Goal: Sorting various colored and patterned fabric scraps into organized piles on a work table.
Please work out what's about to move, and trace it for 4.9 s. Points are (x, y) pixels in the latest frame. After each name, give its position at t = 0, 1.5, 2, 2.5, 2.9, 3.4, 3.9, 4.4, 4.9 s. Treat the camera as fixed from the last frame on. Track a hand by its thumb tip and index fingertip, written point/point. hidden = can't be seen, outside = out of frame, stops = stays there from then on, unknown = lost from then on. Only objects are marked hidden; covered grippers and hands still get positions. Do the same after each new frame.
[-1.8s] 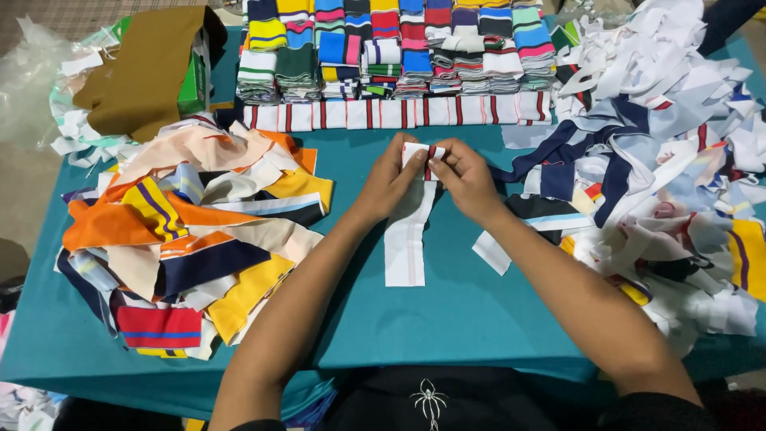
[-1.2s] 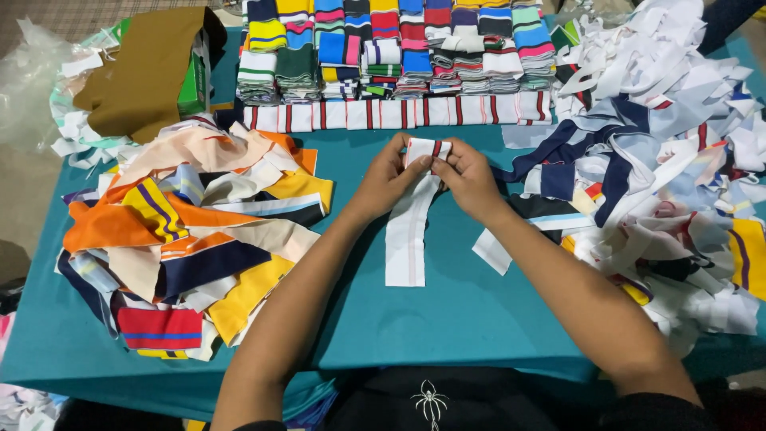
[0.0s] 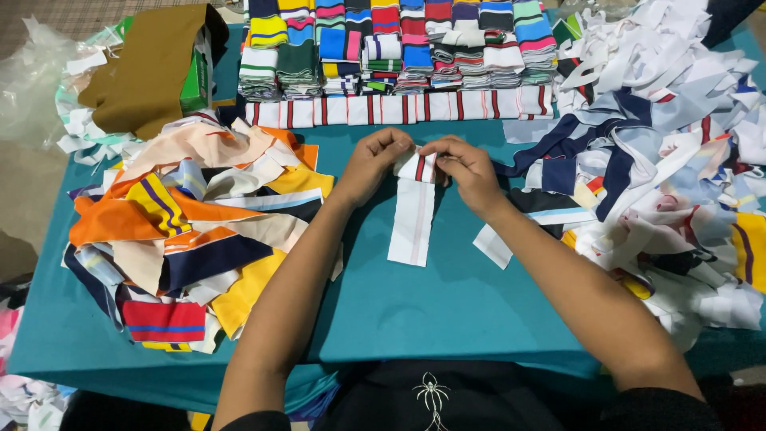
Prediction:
white fabric strip with red stripes: (414, 198) (421, 186) (421, 179) (426, 178) (428, 171) (428, 173) (429, 168) (427, 154) (431, 156)
left hand: (406, 143)/(415, 146) (417, 142)/(423, 148) (421, 142)/(421, 147) (424, 149)/(424, 148) (428, 155)/(427, 145) (410, 146)/(424, 149) (423, 154)/(419, 130) (425, 153)/(421, 152) (409, 153)/(422, 147)
right hand: (441, 158)/(425, 149) (430, 148)/(427, 150) (425, 152)/(417, 148) (436, 147)/(424, 142) (431, 150)/(424, 141) (448, 151)/(432, 144) (430, 151)/(425, 145) (435, 143)/(430, 143) (442, 157)/(436, 143)

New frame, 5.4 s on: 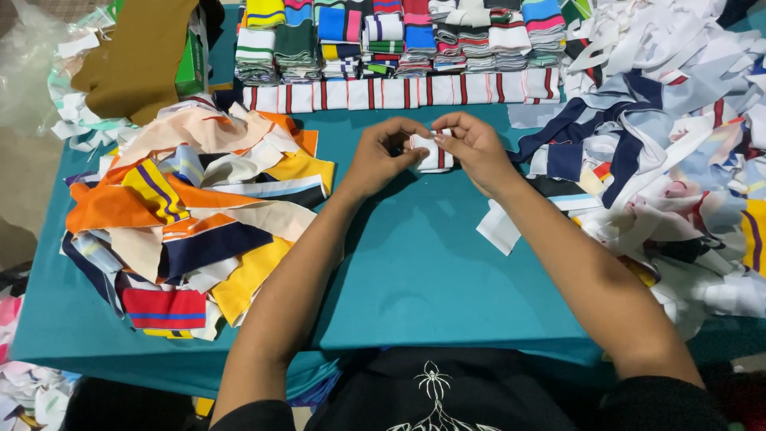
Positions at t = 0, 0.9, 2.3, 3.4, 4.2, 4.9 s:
white fabric strip with red stripes: (432, 152) (431, 145) (518, 88) (502, 86) stops
right hand: (434, 137)/(432, 124) (434, 135)/(432, 130) (541, 80)/(528, 77) (517, 75)/(508, 67) (522, 77)/(516, 66) (507, 76)/(494, 69)

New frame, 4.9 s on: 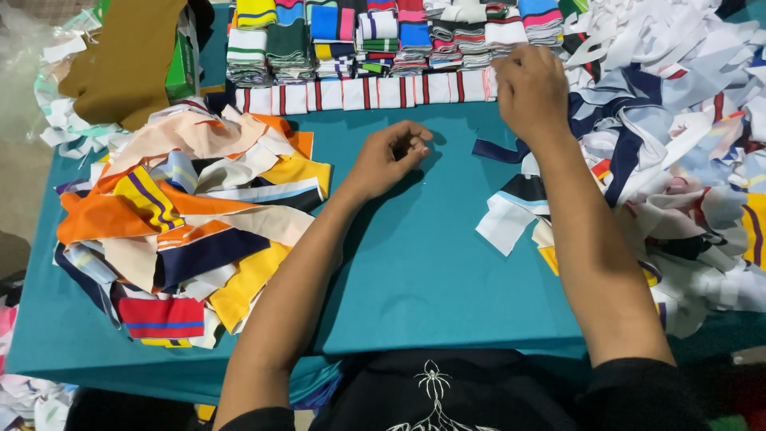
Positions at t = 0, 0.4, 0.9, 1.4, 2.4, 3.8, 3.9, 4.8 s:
orange and cream fabric strip: hidden hidden hidden hidden hidden (374, 121) (374, 124) (386, 165)
bunch of mixed colored fabric scraps: (193, 195) (193, 195) (193, 195) (193, 195) (193, 195) (281, 178) (281, 178) (269, 181)
left hand: (427, 149)/(431, 140) (427, 150)/(433, 142) (427, 149)/(432, 141) (427, 150)/(432, 138) (358, 178)/(350, 161) (365, 174)/(366, 141) (354, 164)/(366, 146) (374, 152)/(368, 120)
right hand: (506, 71)/(492, 64) (554, 77)/(557, 66) (543, 74)/(551, 63) (440, 139)/(442, 137) (422, 132)/(438, 144) (396, 159)/(393, 124) (401, 163)/(396, 147) (402, 153)/(398, 136)

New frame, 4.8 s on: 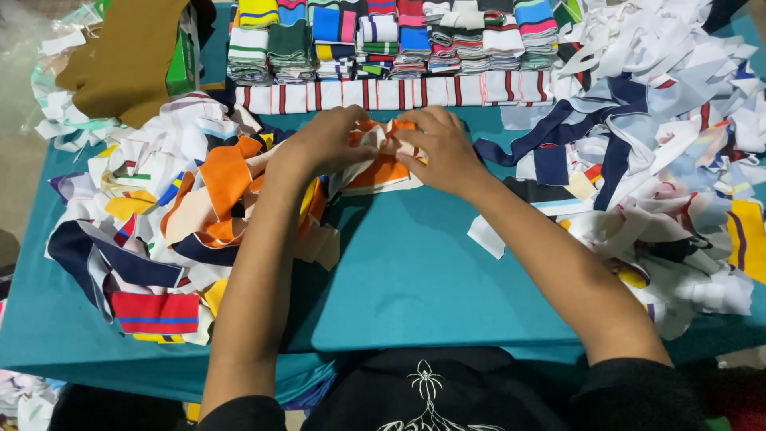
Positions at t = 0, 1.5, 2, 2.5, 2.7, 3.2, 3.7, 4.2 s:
orange and cream fabric strip: (385, 168) (563, 103) (589, 119) (468, 98) (459, 112) (433, 129) (431, 125) (441, 123)
bunch of mixed colored fabric scraps: (269, 180) (270, 180) (234, 189) (211, 191) stops
left hand: (374, 154)/(369, 123) (384, 162)/(394, 149) (210, 163)/(203, 155) (441, 143)/(457, 98) (465, 139)/(473, 126) (430, 100)/(432, 99) (412, 87)/(427, 72) (435, 88)/(425, 84)
right hand: (401, 156)/(398, 139) outside/(749, 56) outside/(749, 15) (516, 28)/(509, 28) (490, 54)/(468, 39) (460, 106)/(461, 58) (455, 75)/(452, 84) (461, 55)/(469, 87)

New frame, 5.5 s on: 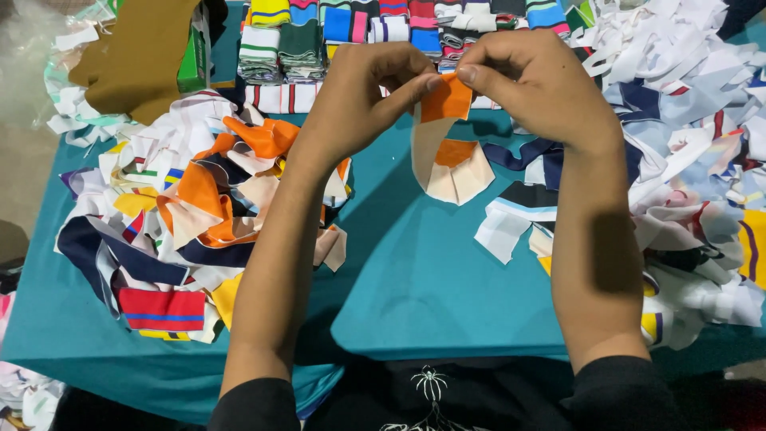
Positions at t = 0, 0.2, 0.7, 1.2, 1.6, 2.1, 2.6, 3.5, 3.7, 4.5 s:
orange and cream fabric strip: (438, 122) (433, 119) (438, 121) (434, 117) (437, 102) (442, 91) (444, 85) (443, 92) (446, 95) (448, 73)
left hand: (442, 78)/(440, 87) (444, 82)/(443, 92) (448, 86)/(445, 89) (443, 76)/(441, 88) (438, 74)/(426, 82) (436, 74)/(430, 78) (433, 76)/(432, 75) (441, 71)/(446, 73) (444, 76)/(449, 48) (443, 83)/(449, 61)
right hand: (462, 66)/(459, 82) (454, 77)/(448, 79) (451, 73)/(448, 83) (450, 81)/(446, 84) (447, 79)/(441, 74) (447, 69)/(434, 48) (447, 69)/(434, 40) (467, 48)/(449, 32) (453, 60)/(447, 59) (450, 71)/(434, 52)

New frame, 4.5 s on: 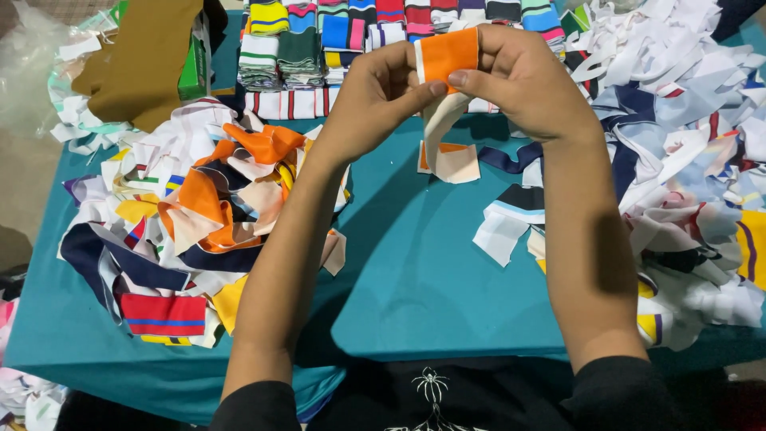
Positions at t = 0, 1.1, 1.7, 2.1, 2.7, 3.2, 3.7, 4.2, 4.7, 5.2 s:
orange and cream fabric strip: (448, 78) (450, 109) (440, 101) (432, 99) (429, 85) (432, 76) (430, 93) (432, 86) (427, 75) (433, 79)
left hand: (442, 88)/(448, 67) (419, 83)/(448, 94) (441, 89)/(439, 63) (426, 86)/(420, 82) (422, 85)/(421, 73) (417, 82)/(429, 72) (423, 83)/(425, 73) (427, 88)/(429, 76) (427, 88)/(432, 69) (419, 88)/(430, 83)
right hand: (450, 76)/(433, 58) (480, 75)/(457, 73) (442, 81)/(437, 82) (438, 85)/(435, 87) (432, 84)/(418, 67) (441, 78)/(429, 61) (457, 59)/(437, 54) (438, 74)/(432, 65) (433, 84)/(417, 60) (441, 81)/(431, 70)

